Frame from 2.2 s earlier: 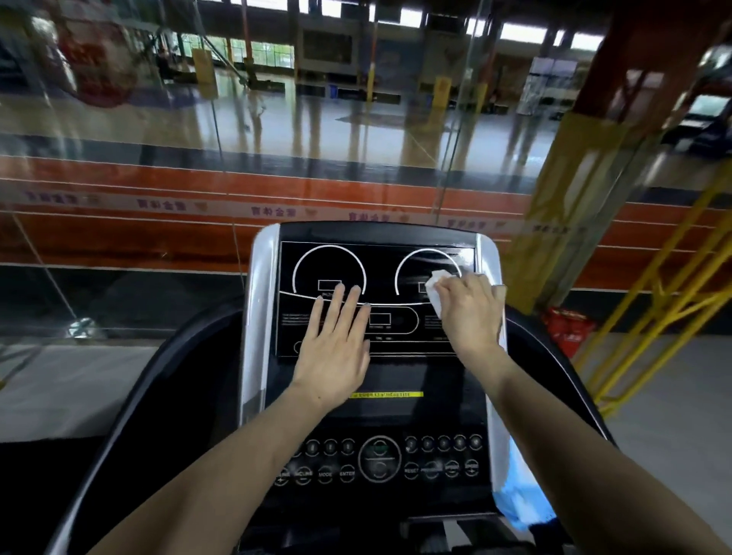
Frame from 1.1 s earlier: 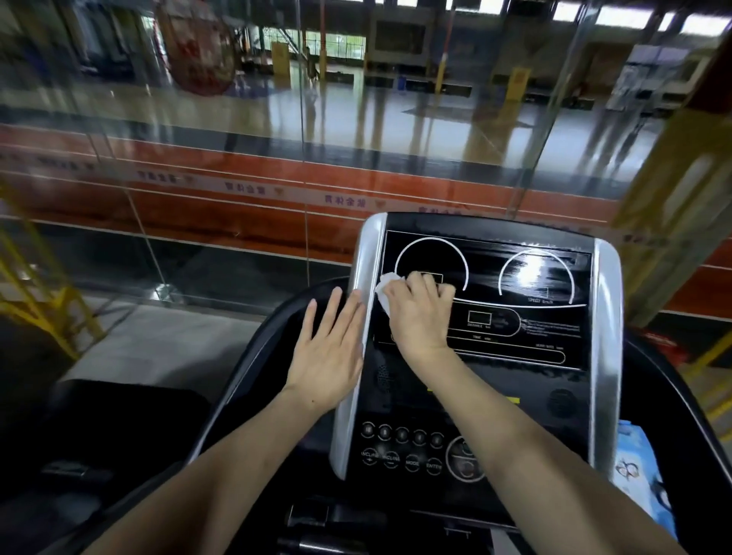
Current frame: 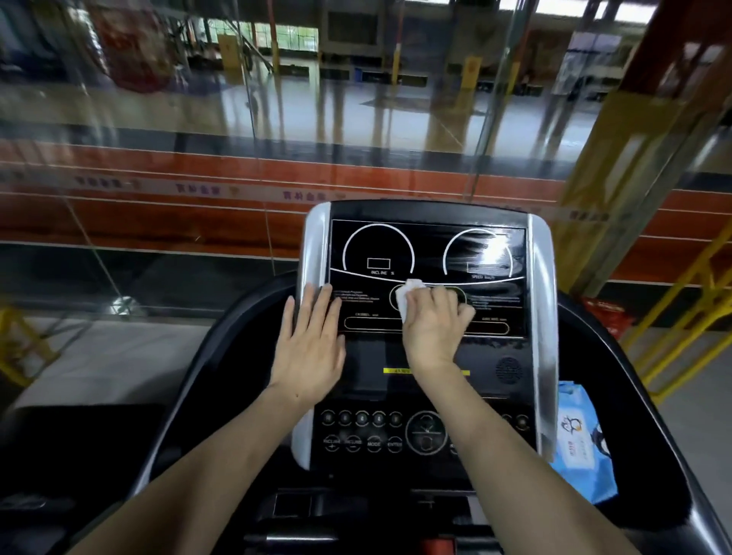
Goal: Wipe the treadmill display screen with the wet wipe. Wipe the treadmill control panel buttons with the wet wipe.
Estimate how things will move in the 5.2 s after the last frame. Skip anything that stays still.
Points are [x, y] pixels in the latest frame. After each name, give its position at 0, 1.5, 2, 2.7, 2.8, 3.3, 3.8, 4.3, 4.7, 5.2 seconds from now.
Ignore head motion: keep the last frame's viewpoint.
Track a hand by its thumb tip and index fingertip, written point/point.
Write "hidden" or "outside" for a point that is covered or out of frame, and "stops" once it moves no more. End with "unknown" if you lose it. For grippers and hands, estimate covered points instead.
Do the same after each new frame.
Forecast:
white wet wipe: [406, 295] [508, 331] [511, 251] [527, 393] [533, 421] [531, 449] [512, 438] [509, 443] [499, 417] [515, 429]
left hand: [339, 336]/[331, 301] [415, 355]/[411, 319] [469, 362]/[457, 327] [453, 425]/[441, 392] [453, 441]/[440, 406] [458, 489]/[452, 450] [455, 484]/[455, 449] [467, 490]/[462, 450] [458, 493]/[450, 450] [457, 494]/[447, 453]
right hand: [418, 298]/[416, 303] [522, 327]/[518, 333] [525, 246]/[522, 265] [538, 388]/[533, 388] [544, 417]/[538, 417] [543, 441]/[538, 439] [524, 459]/[514, 439] [532, 460]/[515, 437] [524, 435]/[505, 417] [539, 448]/[522, 430]

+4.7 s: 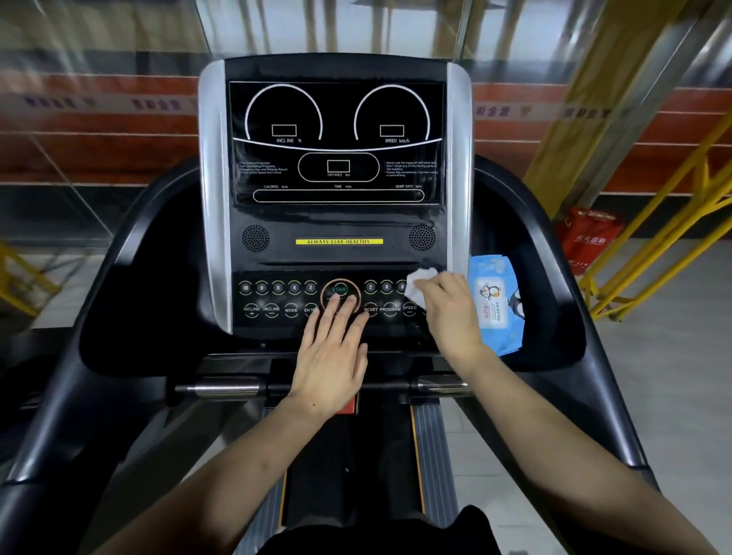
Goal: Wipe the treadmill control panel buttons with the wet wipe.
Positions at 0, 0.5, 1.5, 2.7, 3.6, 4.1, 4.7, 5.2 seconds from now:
white wet wipe: [416, 285] [431, 296] [396, 316] [366, 324] [347, 320] [337, 325] [328, 283] [322, 280]
left hand: [361, 343]/[361, 312] [359, 344]/[358, 314] [348, 349]/[346, 316] [333, 350]/[327, 315] [296, 341]/[297, 307] [285, 341]/[291, 308] [274, 336]/[278, 303] [269, 337]/[273, 303]
right hand: [439, 300]/[421, 284] [452, 311]/[436, 295] [415, 322]/[398, 310] [386, 328]/[369, 318] [367, 325]/[347, 313] [355, 328]/[337, 319] [349, 292]/[332, 277] [341, 290]/[327, 273]

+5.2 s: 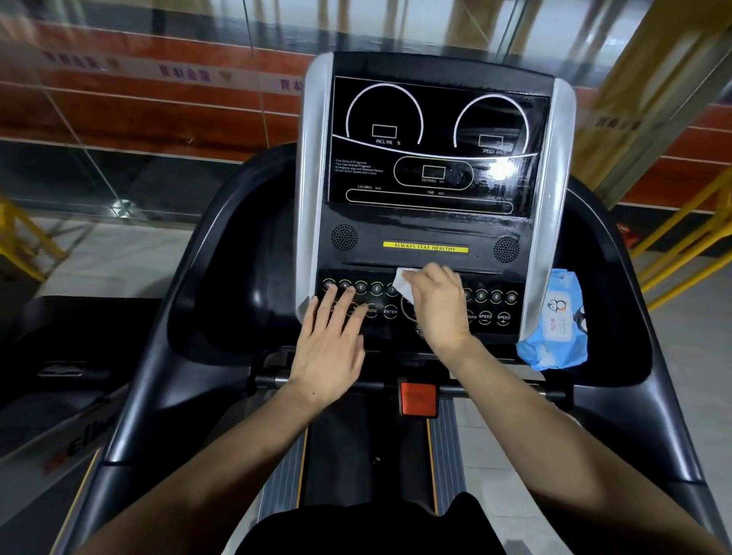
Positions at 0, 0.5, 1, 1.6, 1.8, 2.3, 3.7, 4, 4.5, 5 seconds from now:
white wet wipe: [404, 283] [386, 299] [373, 319] [366, 310] [361, 290] [343, 301] [320, 325] [325, 280] [357, 302] [315, 298]
left hand: [357, 336]/[359, 303] [342, 341]/[344, 305] [328, 342]/[329, 305] [319, 343]/[320, 308] [318, 342]/[318, 308] [308, 336]/[306, 299] [294, 331]/[297, 292] [294, 332]/[296, 291] [292, 333]/[297, 291] [281, 344]/[288, 296]
right hand: [423, 294]/[410, 277] [407, 309]/[392, 294] [395, 329]/[380, 316] [386, 318]/[369, 305] [379, 297]/[368, 286] [363, 307]/[347, 295] [337, 330]/[322, 320] [342, 295]/[329, 275] [372, 300]/[365, 292] [332, 303]/[321, 293]

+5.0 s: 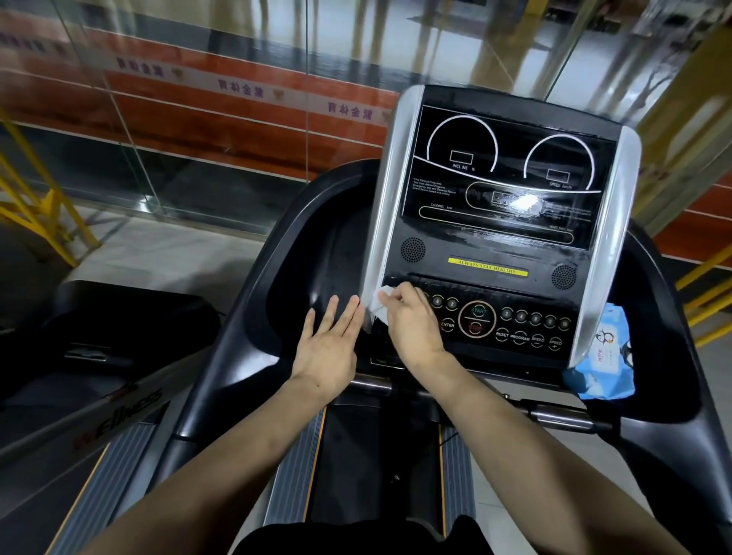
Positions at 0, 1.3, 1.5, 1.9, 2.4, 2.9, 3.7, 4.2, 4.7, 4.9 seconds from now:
white wet wipe: [380, 303] [445, 345] [457, 347] [466, 331] [471, 330] [462, 306] [456, 317] [443, 313] [449, 298] [437, 294]
left hand: [346, 344]/[358, 299] [439, 337]/[441, 341] [437, 330]/[442, 335] [438, 318]/[449, 312] [463, 317]/[464, 300] [451, 301]/[457, 283] [446, 302]/[451, 297] [435, 299]/[436, 298] [422, 303]/[432, 290] [392, 318]/[392, 284]
right hand: [395, 310]/[385, 299] [454, 339]/[450, 335] [471, 339]/[467, 338] [490, 313]/[486, 308] [482, 298]/[486, 287] [475, 313]/[482, 288] [459, 319]/[461, 300] [454, 307]/[451, 310] [450, 302]/[453, 293] [446, 306]/[443, 299]

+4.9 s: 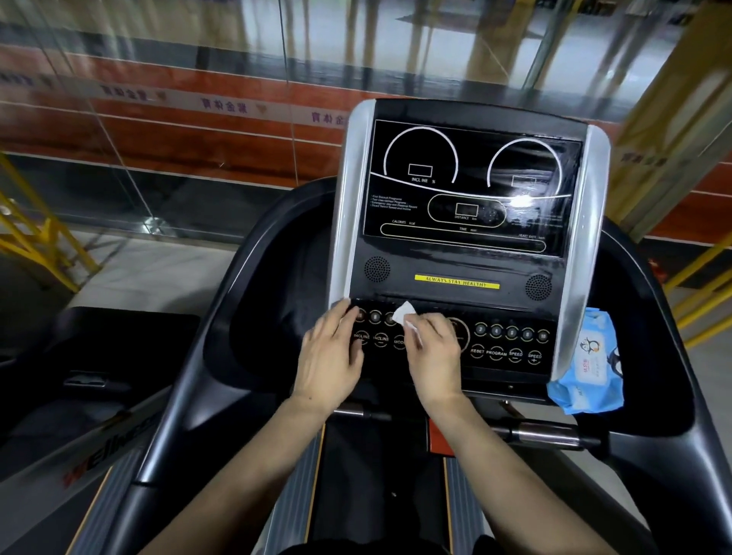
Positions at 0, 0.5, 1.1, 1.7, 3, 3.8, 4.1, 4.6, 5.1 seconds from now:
white wet wipe: [404, 315] [360, 305] [363, 302] [361, 305] [547, 344] [403, 311] [350, 310] [403, 333] [540, 333]
left hand: [357, 343]/[355, 308] [326, 341]/[331, 288] [329, 344]/[330, 290] [332, 341]/[330, 290] [470, 365]/[474, 316] [338, 365]/[331, 316] [316, 369]/[310, 321] [356, 371]/[355, 322] [461, 374]/[471, 327]
right hand: [414, 326]/[410, 320] [366, 318]/[363, 308] [366, 309]/[364, 305] [367, 322]/[362, 316] [554, 352]/[550, 353] [411, 323]/[406, 315] [357, 318]/[349, 314] [412, 335]/[402, 334] [548, 347]/[544, 340]

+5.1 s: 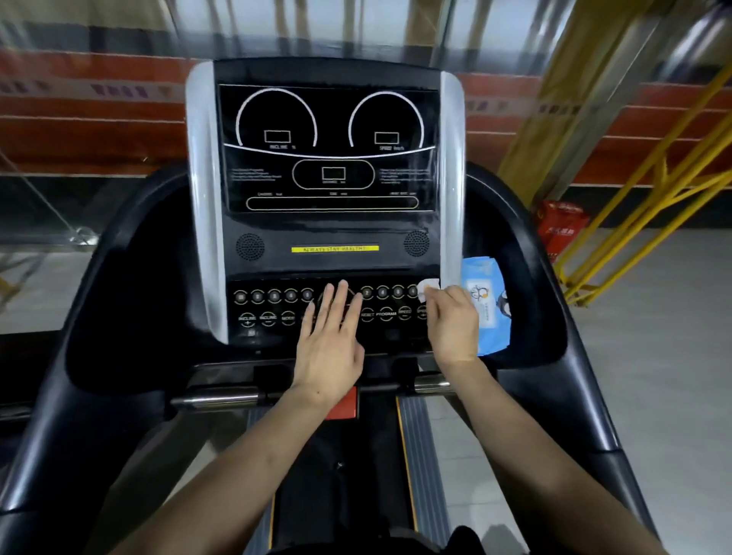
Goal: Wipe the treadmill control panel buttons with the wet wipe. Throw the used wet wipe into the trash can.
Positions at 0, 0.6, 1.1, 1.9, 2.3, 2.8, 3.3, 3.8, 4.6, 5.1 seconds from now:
white wet wipe: [427, 287] [320, 306] [224, 322] [395, 313] [436, 329] [493, 412] outside hidden outside outside
left hand: [349, 339]/[354, 291] [257, 359]/[252, 310] [206, 366]/[199, 315] [315, 361]/[316, 311] [376, 379]/[375, 332] [425, 440]/[421, 389] outside outside outside outside
right hand: [435, 299]/[431, 293] [328, 315]/[324, 310] [232, 333]/[225, 333] [405, 327]/[399, 320] [445, 335]/[440, 346] [500, 420]/[494, 420] outside unknown

